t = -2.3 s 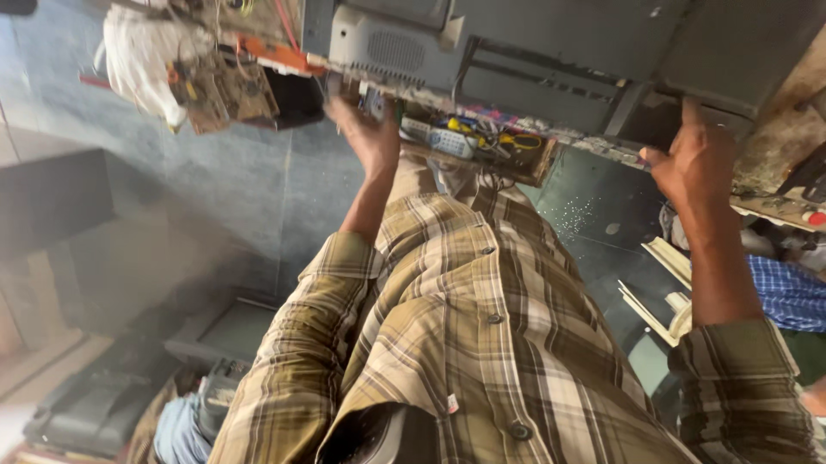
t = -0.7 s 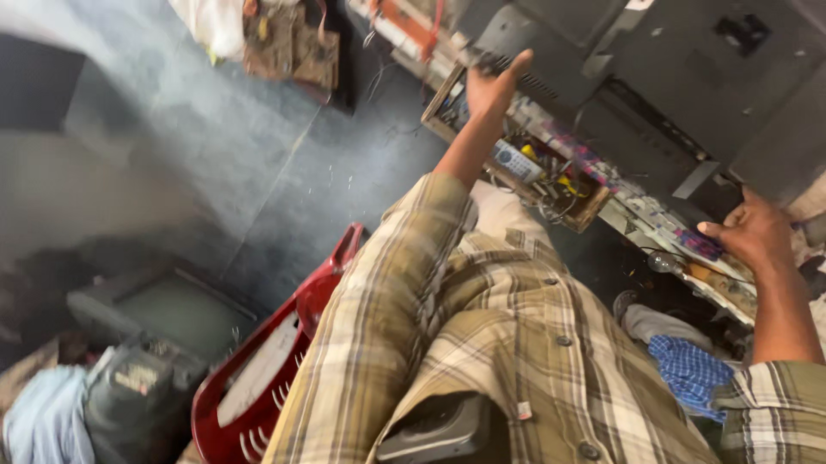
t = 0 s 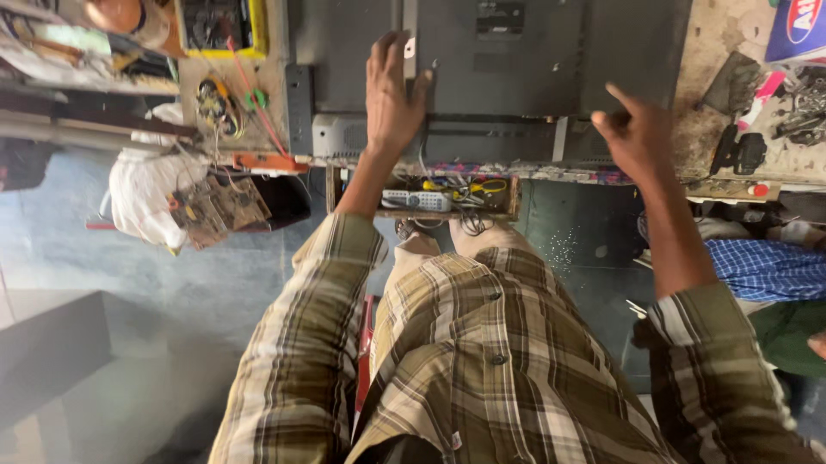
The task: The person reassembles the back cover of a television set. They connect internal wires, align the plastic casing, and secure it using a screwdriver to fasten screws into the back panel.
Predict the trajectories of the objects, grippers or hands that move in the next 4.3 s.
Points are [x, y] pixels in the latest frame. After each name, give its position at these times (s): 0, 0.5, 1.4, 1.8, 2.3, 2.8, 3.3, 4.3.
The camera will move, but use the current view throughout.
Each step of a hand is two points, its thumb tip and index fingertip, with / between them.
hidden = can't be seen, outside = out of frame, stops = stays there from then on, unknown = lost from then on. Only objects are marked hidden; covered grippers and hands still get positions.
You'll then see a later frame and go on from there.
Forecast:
grey plastic TV back cover: [497, 71] [489, 56] [480, 65] [488, 61] [495, 52] stops
left hand: [424, 73]/[401, 31] [461, 52]/outside [458, 54]/[435, 2] [542, 65]/outside [563, 65]/outside [566, 63]/outside [570, 61]/outside [567, 63]/outside
right hand: [588, 114]/[609, 86] [550, 75]/[563, 33] [568, 68]/[559, 61] [564, 62]/[554, 54] [575, 47]/[555, 36] [579, 40]/[552, 28] [571, 53]/[554, 45] [562, 32]/[549, 10]

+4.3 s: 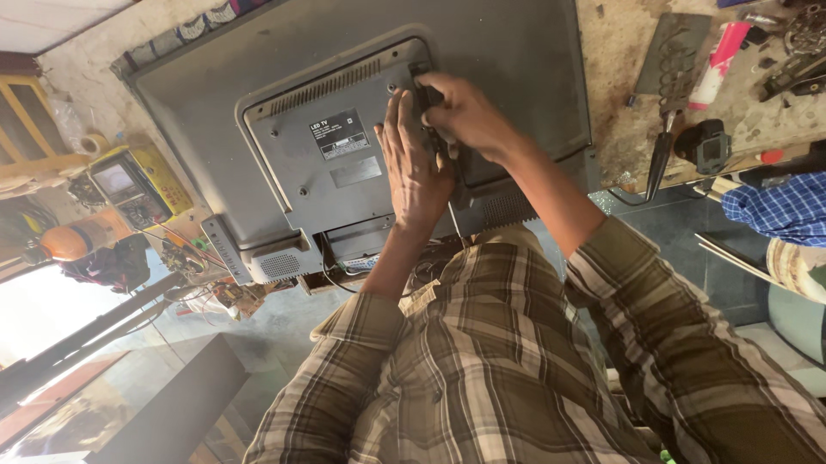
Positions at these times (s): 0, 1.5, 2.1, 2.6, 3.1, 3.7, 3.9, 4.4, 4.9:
black power cord: [336, 282] [336, 282] [336, 282] [336, 282] [336, 282] [318, 343] [338, 339] [352, 334] [358, 319]
left hand: [447, 150]/[403, 96] [452, 242]/[431, 157] [417, 214]/[392, 158] [315, 245]/[257, 209] [304, 287]/[263, 247] [305, 283]/[258, 246] [305, 282]/[258, 247] [310, 273]/[262, 242] [315, 269]/[269, 236]
right hand: [426, 122]/[413, 89] [538, 236]/[534, 181] [502, 249]/[502, 194] [435, 269]/[423, 224] [398, 270]/[377, 232] [331, 304]/[326, 272] [337, 280]/[354, 272] [358, 267]/[360, 261] [353, 239]/[363, 247]

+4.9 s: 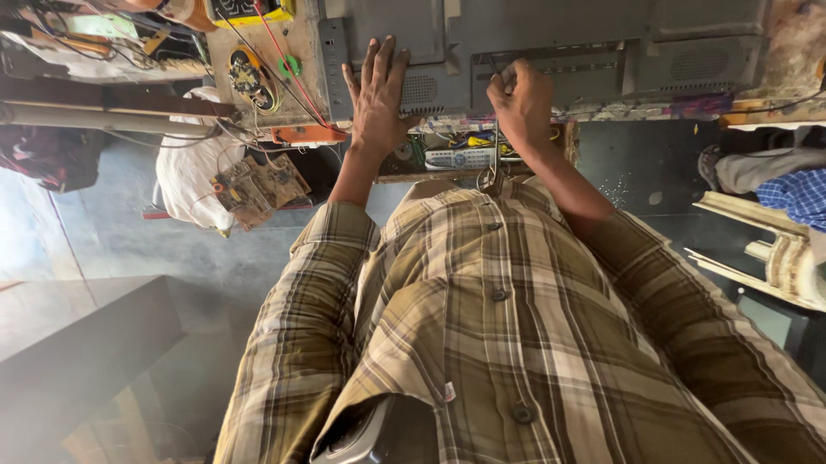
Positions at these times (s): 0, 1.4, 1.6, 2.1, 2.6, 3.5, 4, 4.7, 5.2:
black power cord: [497, 148] [472, 149] stops
left hand: [419, 122]/[405, 50] [418, 93]/[395, 48] [393, 129]/[368, 92] [470, 145]/[502, 166] [469, 161]/[474, 155] [541, 111]/[572, 123] [547, 117]/[574, 122] [548, 114]/[604, 97] [531, 132]/[591, 117]
right hand: [497, 76]/[505, 88] [524, 154]/[531, 158] [536, 163]/[535, 160] [492, 169]/[483, 162] [553, 153]/[555, 147] [585, 145]/[568, 129] [591, 149]/[577, 126] [672, 125]/[664, 117] [587, 162]/[588, 147]

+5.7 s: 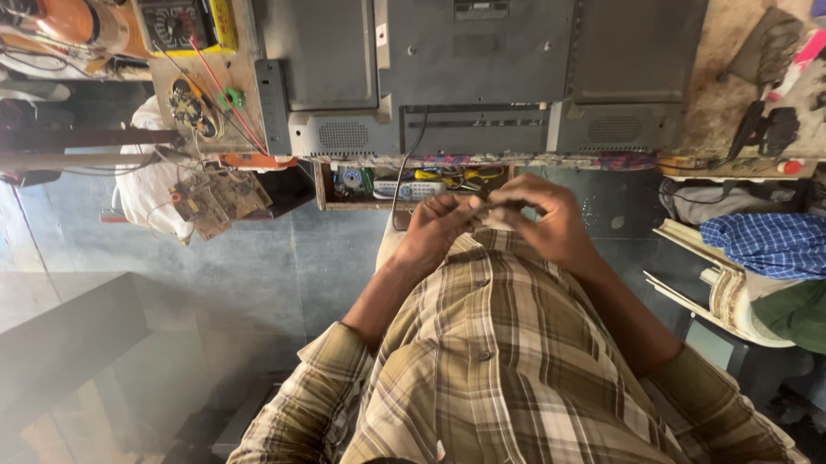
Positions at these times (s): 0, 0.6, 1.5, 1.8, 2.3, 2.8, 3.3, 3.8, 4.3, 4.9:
yellow-handled screwdriver: [467, 174] [467, 174] [455, 192] [483, 216] [534, 132] [549, 64] [524, 37] [528, 37] outside outside
small metal screw: hidden hidden hidden hidden [427, 120] [442, 96] [435, 81] [435, 74] [430, 56] [440, 51]
left hand: [470, 203]/[476, 208] [352, 192]/[362, 192] [376, 185]/[395, 180] [377, 186]/[385, 164] [416, 126]/[422, 118] [428, 87]/[436, 87] [423, 80]/[434, 79] [422, 72]/[430, 76] [419, 55]/[425, 61] [418, 80]/[394, 88]
right hand: [498, 209]/[497, 195] [483, 201]/[478, 194] [490, 203]/[486, 187] [522, 231]/[522, 218] [595, 189]/[604, 169] [644, 118]/[660, 100] [623, 80]/[623, 76] [622, 78]/[627, 72] [603, 73]/[634, 24] [619, 49]/[635, 26]

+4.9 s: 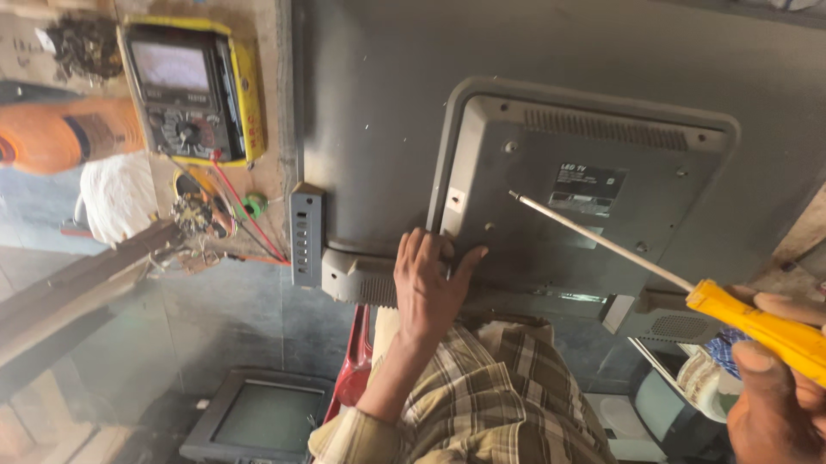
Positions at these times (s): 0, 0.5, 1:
yellow-handled screwdriver: [694, 291] [633, 297] [592, 297]
small metal screw: [514, 195] [487, 209] [470, 219]
left hand: [480, 247]/[449, 252] [477, 258]/[448, 253] [477, 291]/[456, 265]
right hand: [745, 347]/[776, 326] [680, 353]/[721, 340] [634, 346]/[675, 339]

